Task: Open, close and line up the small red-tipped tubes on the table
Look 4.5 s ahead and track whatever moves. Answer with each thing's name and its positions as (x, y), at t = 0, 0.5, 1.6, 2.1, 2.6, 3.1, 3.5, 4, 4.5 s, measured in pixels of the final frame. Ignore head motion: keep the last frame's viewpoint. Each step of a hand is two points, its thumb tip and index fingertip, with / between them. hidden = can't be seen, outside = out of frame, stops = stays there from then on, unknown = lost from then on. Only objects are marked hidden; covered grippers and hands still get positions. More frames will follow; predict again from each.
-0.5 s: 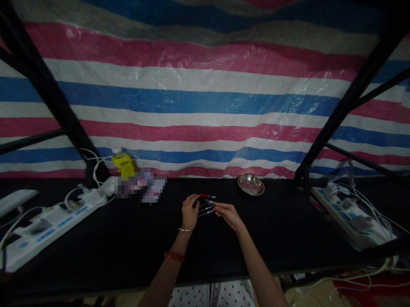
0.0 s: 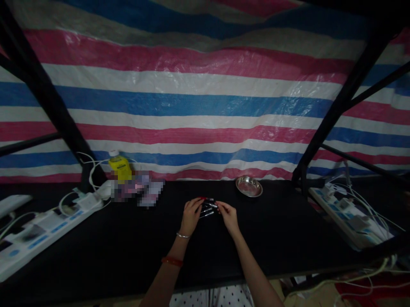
left hand: (200, 205)/(205, 200) (208, 206)/(210, 201) (198, 203)/(201, 199) (207, 206)/(201, 194) stops

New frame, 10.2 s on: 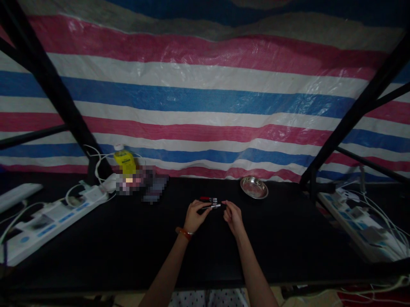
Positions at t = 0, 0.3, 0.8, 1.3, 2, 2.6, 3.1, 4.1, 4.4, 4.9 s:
left hand: (211, 209)/(212, 204) (210, 209)/(210, 206) (211, 212)/(212, 209) (207, 212)/(212, 209) (207, 211)/(209, 207) (203, 205)/(204, 201) (201, 205)/(201, 199) (197, 199)/(197, 197) (194, 198)/(195, 196) (193, 197)/(193, 195)
right hand: (228, 201)/(223, 204) (234, 201)/(235, 203) (230, 207)/(229, 206) (229, 205)/(228, 204) (227, 204)/(227, 201) (229, 203)/(228, 200) (217, 208)/(216, 207) (214, 213)/(215, 211) (217, 208)/(216, 205) (218, 205)/(218, 204)

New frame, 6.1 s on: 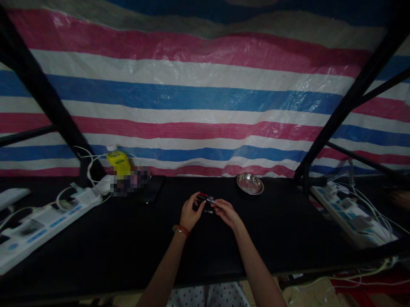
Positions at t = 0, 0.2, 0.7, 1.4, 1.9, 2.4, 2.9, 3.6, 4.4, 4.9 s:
left hand: (204, 202)/(200, 193) (201, 202)/(201, 195) (200, 203)/(200, 199) (198, 202)/(198, 202) (205, 210)/(202, 203) (204, 213)/(202, 204) (205, 213)/(202, 205) (205, 214)/(203, 206) (204, 209)/(200, 204) (200, 202)/(196, 201)
right hand: (216, 202)/(215, 202) (214, 204)/(213, 202) (215, 204)/(214, 202) (225, 201)/(222, 194) (226, 202)/(225, 190) (225, 205)/(221, 199) (217, 205)/(214, 201) (215, 206)/(212, 201) (217, 203)/(215, 201) (224, 196)/(224, 194)

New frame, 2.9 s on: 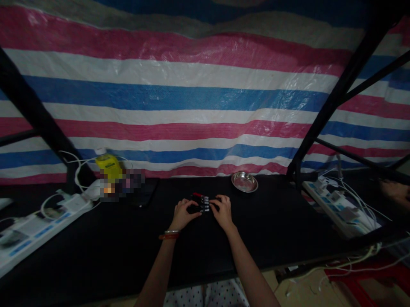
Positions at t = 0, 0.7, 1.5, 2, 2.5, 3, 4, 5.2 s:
black pen-like tube: (201, 201) (201, 201) (201, 202) (192, 202) (195, 200) (196, 202) (199, 202) (201, 202)
left hand: (200, 214)/(198, 206) (201, 214)/(198, 206) (199, 210)/(195, 205) (195, 203)/(191, 202) (191, 202)/(189, 195) (191, 205)/(189, 197) (192, 203)/(190, 202) (199, 213)/(193, 201)
right hand: (212, 205)/(209, 201) (211, 207)/(207, 201) (212, 203)/(210, 201) (219, 196)/(218, 194) (207, 204)/(205, 204) (206, 204)/(204, 204) (224, 194)/(223, 190) (218, 202)/(231, 193)

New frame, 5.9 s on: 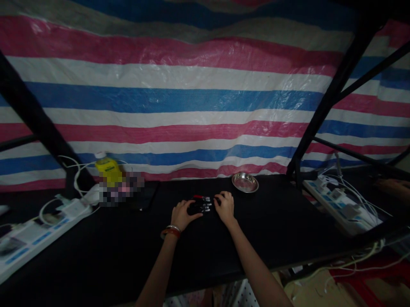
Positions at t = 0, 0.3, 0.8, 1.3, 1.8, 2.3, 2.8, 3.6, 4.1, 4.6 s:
black pen-like tube: (202, 204) (202, 204) (202, 204) (201, 202) (201, 202) (202, 198) (196, 198) (199, 202) (197, 204) (194, 203)
left hand: (201, 214)/(196, 203) (201, 214)/(194, 201) (200, 213)/(193, 199) (194, 204)/(193, 196) (194, 204)/(195, 198) (195, 206)/(196, 196) (191, 202)/(190, 196) (192, 204)/(191, 199) (192, 205)/(191, 202) (187, 202)/(187, 200)
right hand: (216, 199)/(214, 196) (214, 201)/(213, 199) (214, 202)/(208, 198) (217, 205)/(207, 200) (217, 205)/(208, 202) (212, 201)/(210, 196) (216, 198)/(217, 196) (209, 203)/(209, 201) (207, 204)/(206, 202) (206, 207)/(202, 202)

